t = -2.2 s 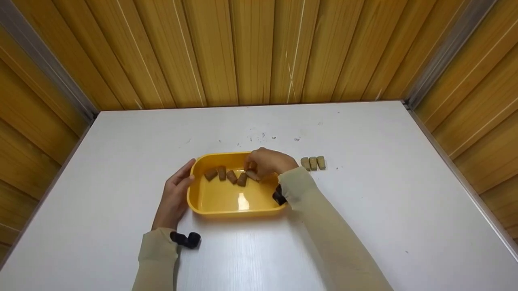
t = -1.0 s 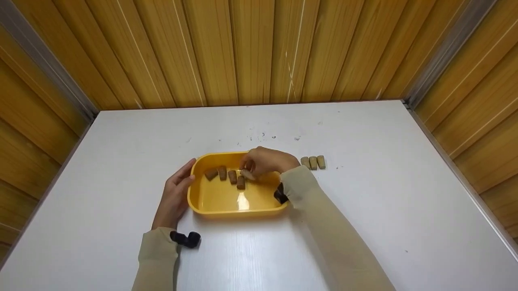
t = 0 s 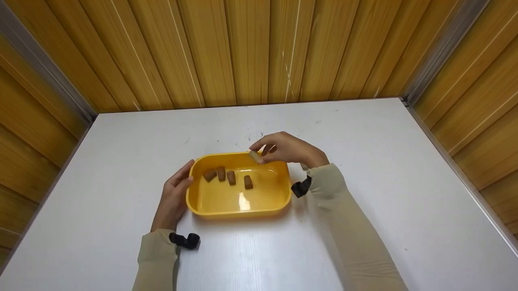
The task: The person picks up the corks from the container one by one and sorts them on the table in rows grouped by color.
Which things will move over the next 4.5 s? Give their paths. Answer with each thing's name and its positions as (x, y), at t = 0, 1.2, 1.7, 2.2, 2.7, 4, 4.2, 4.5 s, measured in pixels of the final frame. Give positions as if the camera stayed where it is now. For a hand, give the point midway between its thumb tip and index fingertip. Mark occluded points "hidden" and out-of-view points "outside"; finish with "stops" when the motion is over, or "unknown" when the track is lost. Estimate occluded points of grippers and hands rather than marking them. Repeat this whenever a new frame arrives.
light tan cork: (256, 157) (302, 151) (317, 153) (327, 156) (329, 160) stops
right hand: (260, 160) (306, 153) (322, 156) (331, 157) stops

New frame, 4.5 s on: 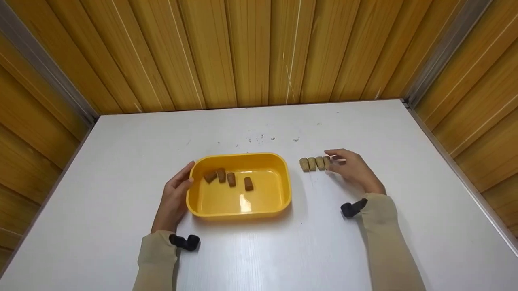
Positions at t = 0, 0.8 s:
right hand: (332, 162) (312, 152)

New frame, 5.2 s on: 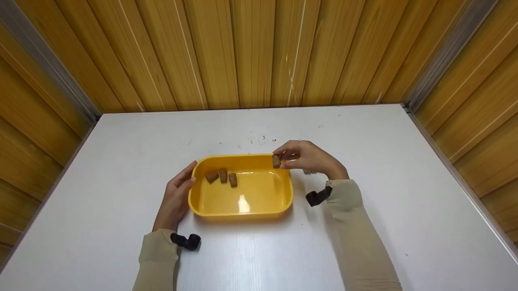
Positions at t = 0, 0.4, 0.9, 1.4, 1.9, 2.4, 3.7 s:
brown cork: (276, 162) (287, 165) (301, 169) (305, 178) (309, 182) stops
right hand: (282, 164) (293, 167) (306, 172) (311, 179) (314, 184) (314, 184) (312, 168)

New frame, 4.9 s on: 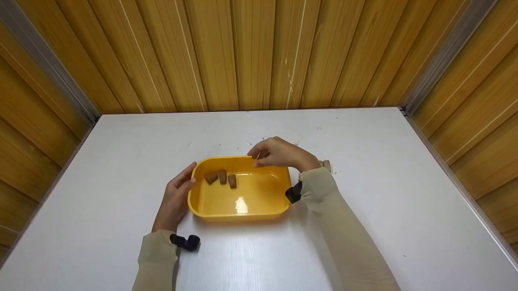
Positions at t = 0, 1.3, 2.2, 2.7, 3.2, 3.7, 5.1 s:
brown cork: (232, 181) (231, 182) (233, 181) (239, 177) (246, 167) (263, 163) (311, 173)
right hand: (257, 164) (237, 190) (239, 186) (245, 183) (251, 172) (269, 166) (316, 177)

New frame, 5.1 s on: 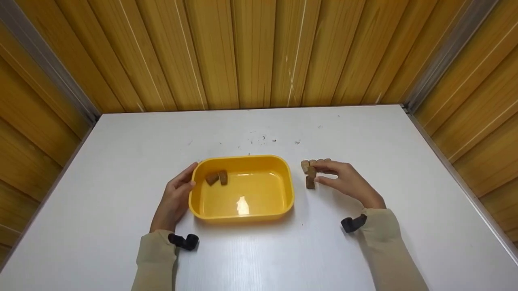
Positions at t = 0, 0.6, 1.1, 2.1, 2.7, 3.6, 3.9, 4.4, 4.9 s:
brown cork: (312, 172) (319, 177) (318, 180) stops
right hand: (318, 176) (325, 179) (325, 181) (325, 182) (323, 175) (277, 158) (259, 160) (241, 171) (235, 178)

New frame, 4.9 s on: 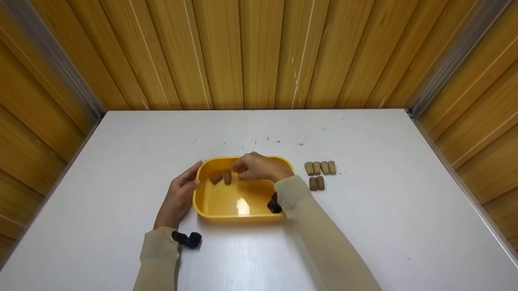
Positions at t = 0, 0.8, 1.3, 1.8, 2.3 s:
right hand: (238, 178) (234, 188) (233, 188) (232, 188) (236, 187)

